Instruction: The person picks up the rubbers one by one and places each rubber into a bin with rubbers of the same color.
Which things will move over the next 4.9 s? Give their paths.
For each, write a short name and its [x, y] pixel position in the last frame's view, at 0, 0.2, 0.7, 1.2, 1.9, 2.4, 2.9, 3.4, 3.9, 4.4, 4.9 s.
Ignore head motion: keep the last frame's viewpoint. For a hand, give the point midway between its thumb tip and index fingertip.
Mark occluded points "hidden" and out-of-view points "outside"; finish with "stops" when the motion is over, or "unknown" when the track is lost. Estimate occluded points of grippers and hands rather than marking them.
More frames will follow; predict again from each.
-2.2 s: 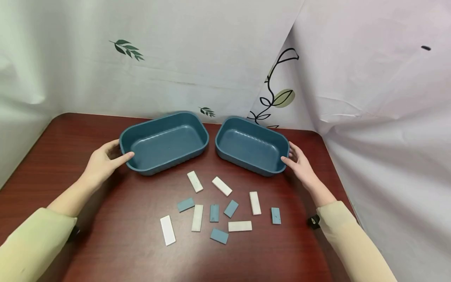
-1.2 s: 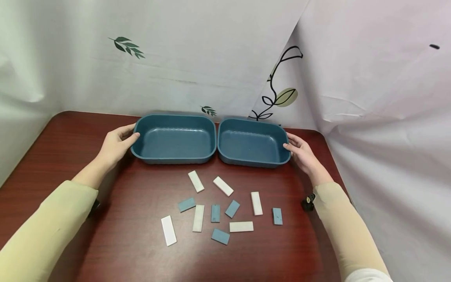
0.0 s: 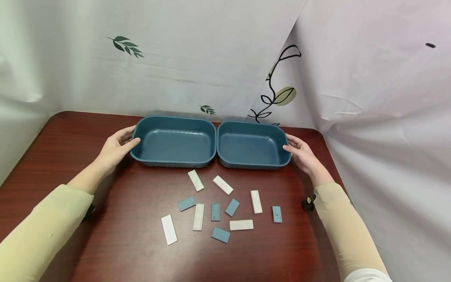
blue rectangular eraser: [277, 214] [277, 214] [277, 214] [277, 214] [277, 214] [277, 213] [277, 214] [276, 212] [262, 192] [240, 169] [218, 153]
right hand: [282, 140] [282, 141] [291, 148] [291, 170] [274, 202] [273, 215] [273, 216] [272, 211] [257, 191] [235, 166] [212, 149]

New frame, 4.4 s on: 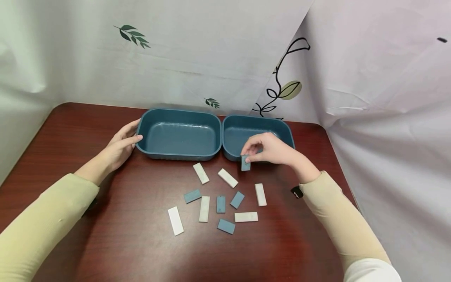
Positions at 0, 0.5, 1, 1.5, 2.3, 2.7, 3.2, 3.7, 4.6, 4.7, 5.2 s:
blue rectangular eraser: [245, 163] [224, 147] [202, 137] [181, 136] [162, 139] [156, 138] stops
right hand: [241, 160] [218, 143] [196, 132] [174, 130] [155, 133] [150, 131] [151, 132] [151, 134] [151, 135] [152, 134] [154, 130]

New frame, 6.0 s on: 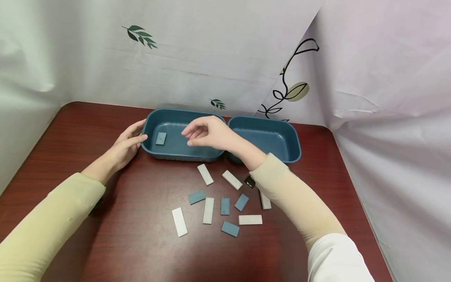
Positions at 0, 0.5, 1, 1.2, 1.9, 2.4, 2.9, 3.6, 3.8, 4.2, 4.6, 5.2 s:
blue rectangular eraser: [241, 202] [241, 202] [241, 202] [241, 202] [241, 202] [243, 201] [242, 202] [242, 202] [244, 202] [246, 203] [245, 199] [235, 185]
right hand: [181, 139] [206, 153] [227, 171] [232, 176] [239, 194] [240, 198] [240, 200] [241, 201] [243, 202] [246, 204] [245, 201] [232, 186]

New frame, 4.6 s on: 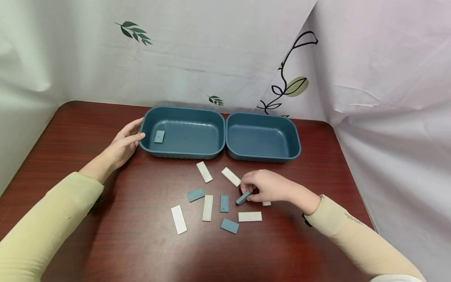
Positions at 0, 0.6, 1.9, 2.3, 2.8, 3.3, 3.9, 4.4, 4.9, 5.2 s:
blue rectangular eraser: [243, 197] [233, 183] [196, 147] [188, 139] [181, 136] [174, 137] [171, 137] stops
right hand: [244, 199] [231, 184] [191, 145] [183, 135] [176, 132] [170, 133] [165, 131] stops

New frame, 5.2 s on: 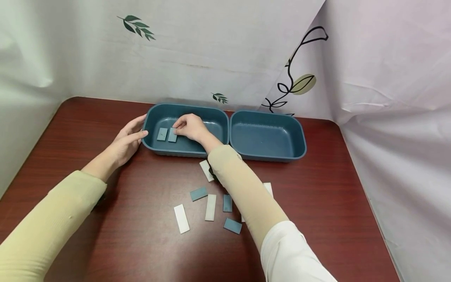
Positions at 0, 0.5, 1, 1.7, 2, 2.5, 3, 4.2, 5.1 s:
right hand: [168, 129] [168, 131] [168, 133] [167, 134] [166, 134] [167, 132] [173, 126] [196, 156] [214, 187]

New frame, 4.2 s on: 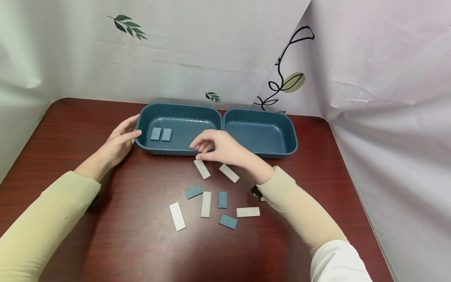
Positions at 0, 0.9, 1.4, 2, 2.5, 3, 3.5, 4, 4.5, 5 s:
blue rectangular eraser: [223, 200] [223, 200] [223, 200] [223, 200] [223, 200] [223, 201] [222, 196] [215, 176] [201, 150] [193, 133]
right hand: [190, 153] [208, 184] [216, 193] [219, 200] [219, 200] [218, 201] [217, 194] [210, 173] [197, 145] [188, 126]

